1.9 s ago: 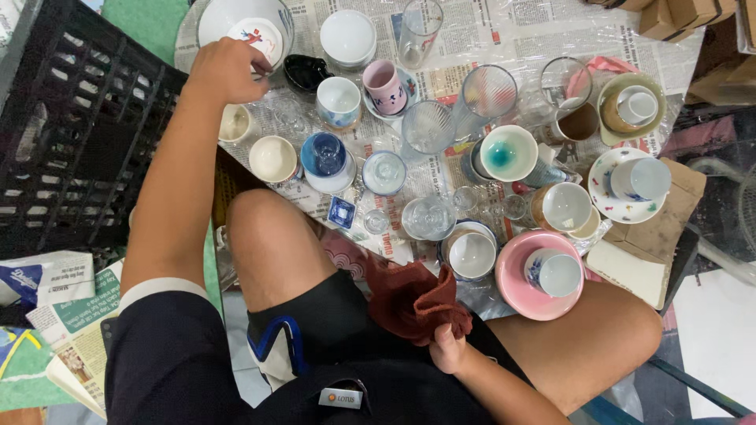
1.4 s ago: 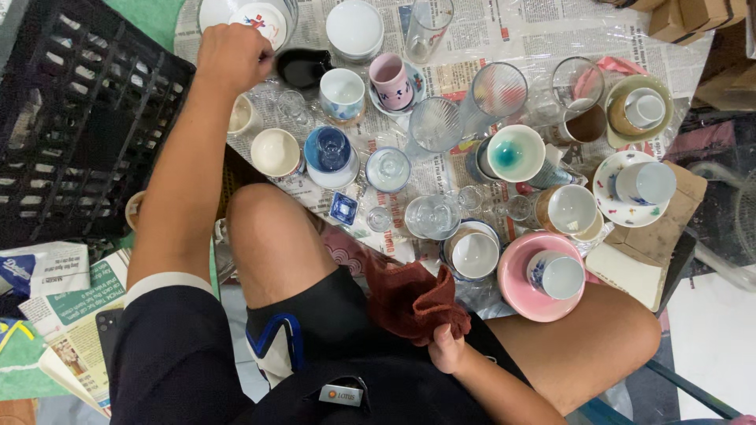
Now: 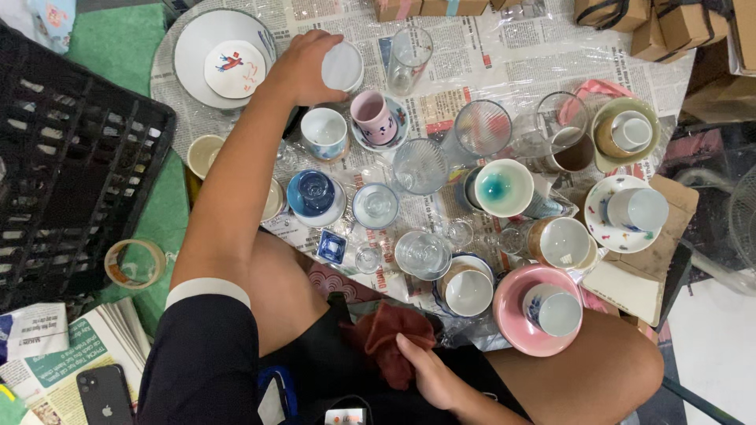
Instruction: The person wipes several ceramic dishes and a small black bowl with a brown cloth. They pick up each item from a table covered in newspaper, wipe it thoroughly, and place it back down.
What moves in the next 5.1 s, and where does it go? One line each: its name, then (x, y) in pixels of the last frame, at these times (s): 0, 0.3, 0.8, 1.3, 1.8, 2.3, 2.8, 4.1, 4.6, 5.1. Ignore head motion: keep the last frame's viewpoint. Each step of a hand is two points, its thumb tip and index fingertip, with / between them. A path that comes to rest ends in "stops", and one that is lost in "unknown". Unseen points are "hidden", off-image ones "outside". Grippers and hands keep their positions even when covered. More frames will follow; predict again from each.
brown cloth: (390, 339) (383, 347) (446, 336) (428, 354) (356, 308) (357, 299) (330, 304) (355, 302) (375, 309) (418, 371)
blue and white patterned bowl: (338, 66) (319, 35) (367, 329) (394, 324) (377, 304) (369, 293) (373, 282) (361, 292) (376, 298) (382, 286)
left hand: (341, 99)/(338, 36) (335, 71)/(310, 2) (354, 384)/(387, 279) (362, 312)/(424, 288) (333, 306)/(398, 271) (329, 299)/(364, 250) (319, 282)/(368, 246) (322, 269)/(369, 249) (366, 308)/(405, 286) (342, 270)/(391, 258)
right hand: (404, 339)/(380, 347) (388, 338)/(367, 349) (444, 349)/(449, 321) (450, 343)/(476, 312) (356, 363)/(357, 312) (382, 352)/(380, 324) (339, 391)/(348, 326) (369, 361)/(380, 312) (379, 357)/(372, 332) (422, 371)/(440, 342)

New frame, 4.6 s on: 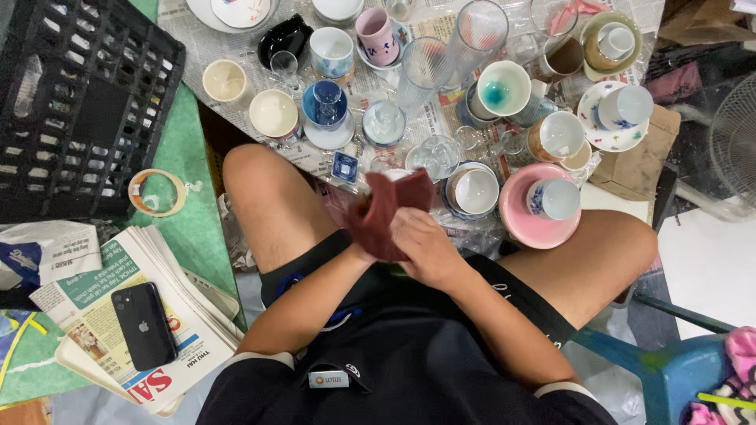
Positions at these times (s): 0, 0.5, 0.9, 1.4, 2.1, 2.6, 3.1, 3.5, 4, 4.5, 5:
brown cloth: (387, 213) (433, 249) (479, 249) (393, 240) (387, 256) (411, 245) (387, 248) (374, 241) (395, 226) (380, 195) (387, 223)
blue and white patterned bowl: (387, 203) (392, 194) (419, 213) (395, 212) (356, 211) (375, 224) (355, 199) (389, 199) hidden hidden hidden
left hand: (379, 208)/(413, 191) (354, 178)/(397, 166) (394, 182)/(412, 175) (408, 198)/(410, 194) (370, 208)/(383, 196) (402, 195)/(423, 171) (374, 185)/(383, 172) (399, 202)/(411, 203) (382, 192)/(400, 177) (385, 200)/(402, 175) (385, 213)/(404, 189)
right hand: (394, 259)/(387, 231) (436, 251)/(451, 219) (500, 231)/(467, 199) (411, 300)/(399, 212) (385, 275)/(381, 235) (398, 258)/(413, 216) (383, 267)/(382, 224) (368, 278)/(366, 232) (447, 249)/(406, 198) (415, 267)/(403, 229) (385, 266)/(373, 234)

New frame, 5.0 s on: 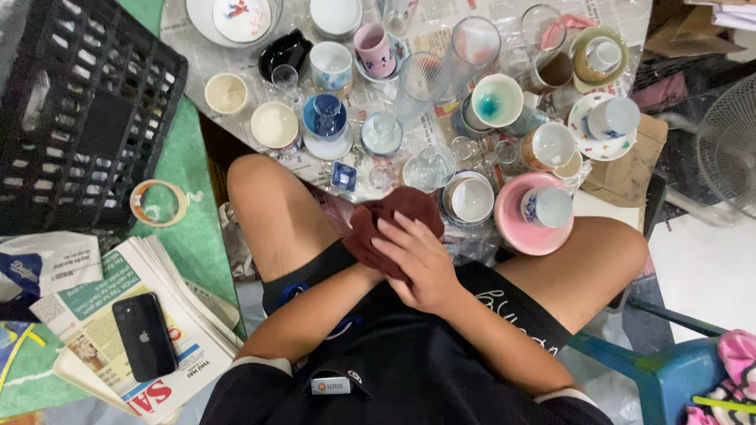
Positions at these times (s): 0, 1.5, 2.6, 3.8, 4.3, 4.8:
brown cloth: (390, 228) (387, 234) (432, 241) (444, 227) (424, 225) (427, 224)
blue and white patterned bowl: hidden hidden (417, 230) (431, 238) (413, 241) (420, 235)
left hand: (387, 219)/(404, 195) (392, 216)/(396, 192) (434, 248)/(444, 216) (424, 232)/(423, 219) (401, 222)/(398, 234) (418, 219)/(413, 211)
right hand: (388, 270)/(377, 238) (397, 262)/(395, 215) (426, 260)/(452, 256) (456, 233)/(462, 224) (436, 236)/(437, 226) (439, 235)/(445, 230)

